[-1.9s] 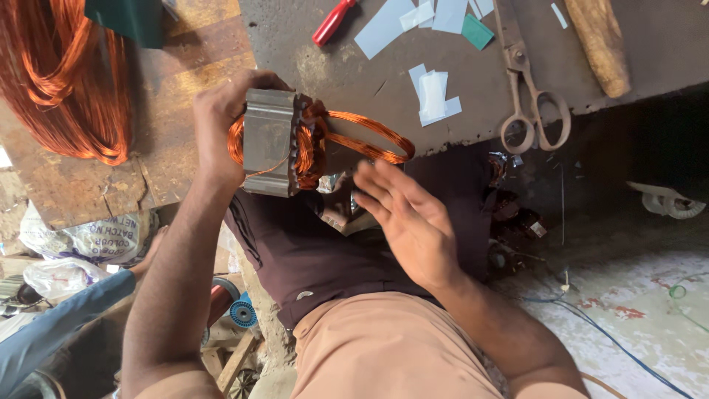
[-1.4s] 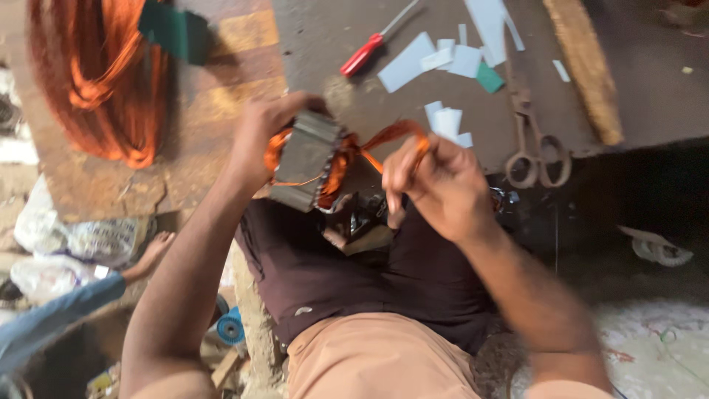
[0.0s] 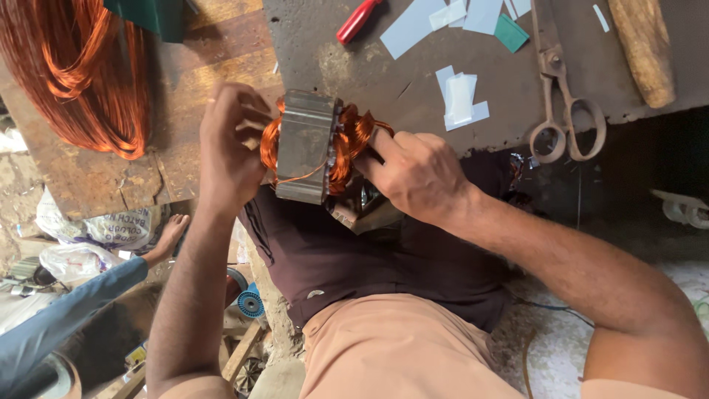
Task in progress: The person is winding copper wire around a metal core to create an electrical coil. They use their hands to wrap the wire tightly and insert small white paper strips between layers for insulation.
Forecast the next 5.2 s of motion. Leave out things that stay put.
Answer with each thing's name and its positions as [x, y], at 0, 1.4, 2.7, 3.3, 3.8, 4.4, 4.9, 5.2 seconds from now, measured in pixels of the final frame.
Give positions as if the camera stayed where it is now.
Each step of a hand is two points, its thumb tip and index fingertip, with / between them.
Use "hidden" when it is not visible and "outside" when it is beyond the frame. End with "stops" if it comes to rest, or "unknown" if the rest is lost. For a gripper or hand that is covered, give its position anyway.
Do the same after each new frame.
left hand: [292, 136]/[271, 109] [311, 154]/[319, 128] [319, 155]/[320, 129] [323, 142]/[321, 128] [324, 142]/[321, 118] [324, 140]/[321, 120] [322, 142]/[320, 123] [322, 135]/[320, 123]
right hand: [371, 161]/[370, 159] [359, 160]/[355, 142] [351, 152]/[358, 141] [352, 153]/[363, 143] [359, 157]/[366, 143] [358, 151]/[367, 143] [354, 149]/[364, 139] [351, 146]/[363, 137]

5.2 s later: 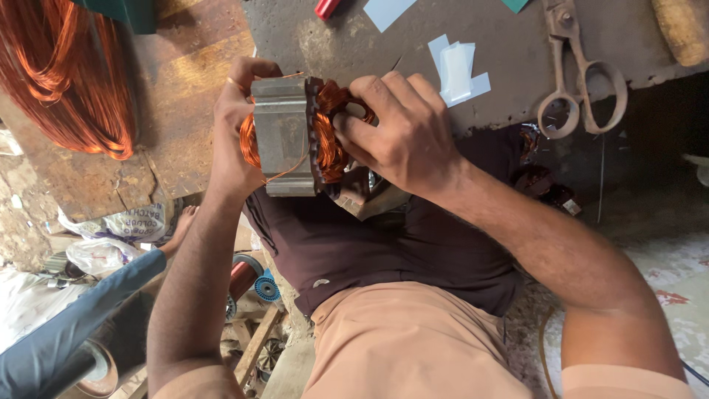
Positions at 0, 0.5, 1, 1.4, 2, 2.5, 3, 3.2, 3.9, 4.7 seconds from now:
left hand: [306, 121]/[302, 107] [306, 125]/[300, 104] [306, 130]/[301, 107] [300, 135]/[302, 114] [296, 131]/[295, 108] [285, 135]/[283, 102] [286, 138]/[281, 101] [282, 134]/[276, 102] [292, 130]/[274, 84] [295, 145]/[262, 73]

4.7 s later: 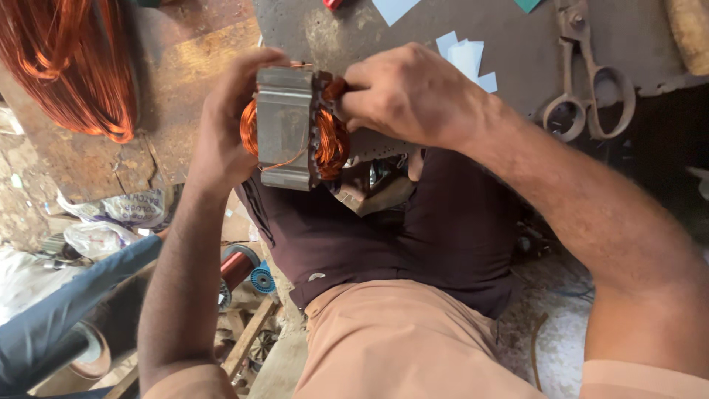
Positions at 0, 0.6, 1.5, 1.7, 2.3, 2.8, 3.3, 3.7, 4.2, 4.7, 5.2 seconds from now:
metal stator core with copper windings: [287, 127] [300, 126] [304, 129] [303, 128] [305, 129] [305, 127] [310, 127] [308, 126] [308, 122] [307, 125] [314, 124]
small white paper strip: hidden hidden hidden hidden hidden hidden hidden hidden hidden [456, 85] [414, 132]
left hand: [303, 134]/[274, 58] [305, 119]/[295, 54] [309, 126]/[297, 62] [309, 125]/[299, 62] [310, 129]/[299, 62] [310, 116]/[303, 59] [310, 114]/[310, 61] [309, 113]/[308, 59] [307, 112]/[310, 61] [307, 116]/[306, 61] [244, 126]/[223, 92]
right hand: [347, 124]/[360, 110] [351, 140]/[350, 117] [365, 136]/[355, 124] [360, 135]/[350, 124] [363, 137]/[356, 136] [345, 135]/[352, 126] [367, 135]/[360, 129] [371, 167]/[356, 138] [378, 164]/[365, 141] [447, 122]/[447, 102] [430, 151]/[422, 138]

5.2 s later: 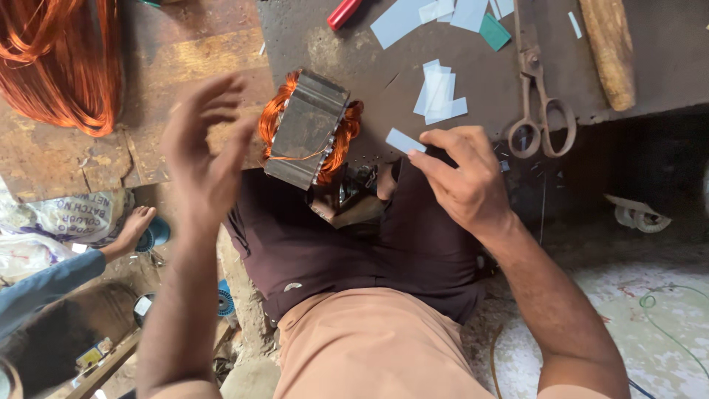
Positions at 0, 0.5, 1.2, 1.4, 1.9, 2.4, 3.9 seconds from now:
small white paper strip: [405, 143] [374, 220] [380, 160] [366, 140] hidden hidden hidden
left hand: [246, 125]/[230, 90] [359, 224]/[360, 204] [210, 192]/[213, 189] [222, 178]/[219, 174] [248, 168]/[245, 163] [275, 111]/[264, 84] [314, 104]/[313, 75]
right hand: [419, 161]/[414, 149] [375, 229]/[377, 210] [395, 177]/[402, 169] [372, 153]/[377, 144] [360, 146]/[363, 141] [360, 144]/[360, 138] [363, 141]/[365, 133]

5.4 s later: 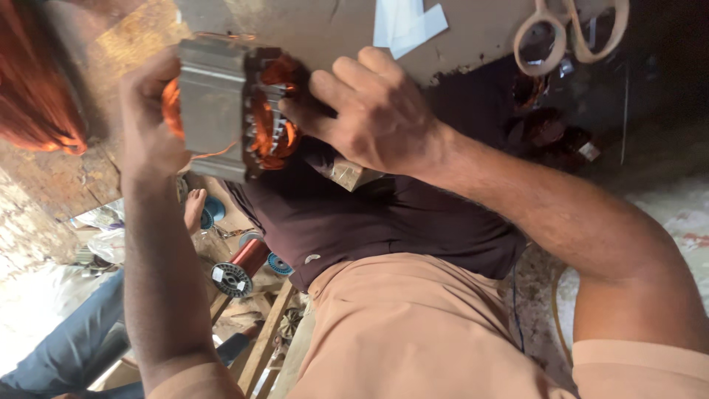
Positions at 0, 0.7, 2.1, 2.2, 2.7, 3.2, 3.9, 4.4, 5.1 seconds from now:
metal stator core with copper windings: [219, 109] [229, 128] [229, 125] [237, 125] [230, 126] [228, 121] [242, 122] [237, 128] [230, 126]
left hand: [216, 94]/[215, 69] [237, 112]/[224, 47] [245, 118]/[182, 91] [240, 122]/[209, 99] [215, 105]/[209, 89] [212, 105]/[208, 83] [229, 105]/[197, 43] [236, 107]/[204, 49] [227, 103]/[206, 55]
right hand: [305, 111]/[299, 108] [312, 125]/[312, 121] [270, 95]/[285, 70] [262, 90]/[281, 72] [278, 108]/[265, 90] [282, 96]/[271, 73] [309, 106]/[302, 87] [290, 98]/[261, 45] [301, 88]/[295, 71]

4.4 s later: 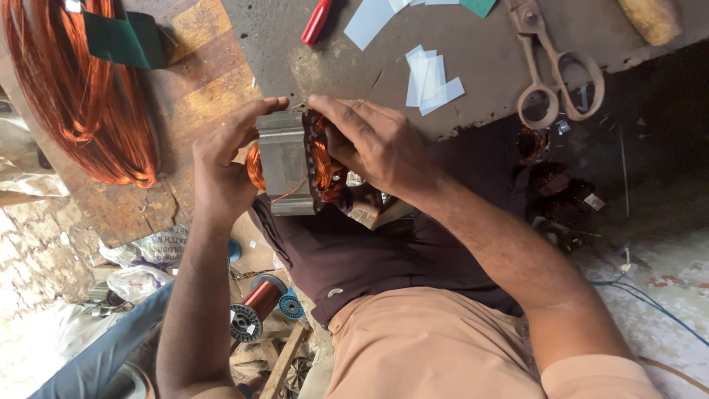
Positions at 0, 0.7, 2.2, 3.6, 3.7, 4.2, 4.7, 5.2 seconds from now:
metal stator core with copper windings: [287, 161] [282, 159] [283, 164] [302, 154] stops
left hand: [288, 144]/[272, 99] [280, 140]/[270, 103] [294, 158]/[268, 108] [305, 158]/[296, 59] [304, 155]/[294, 55] [271, 130]/[289, 134] [293, 135]/[297, 153] [295, 137]/[300, 151]
right hand: [331, 139]/[316, 97] [344, 131]/[341, 118] [320, 128]/[305, 100] [339, 159]/[314, 87] [331, 148]/[300, 84] [342, 166]/[348, 140] [339, 169]/[341, 162] [343, 171]/[337, 157]

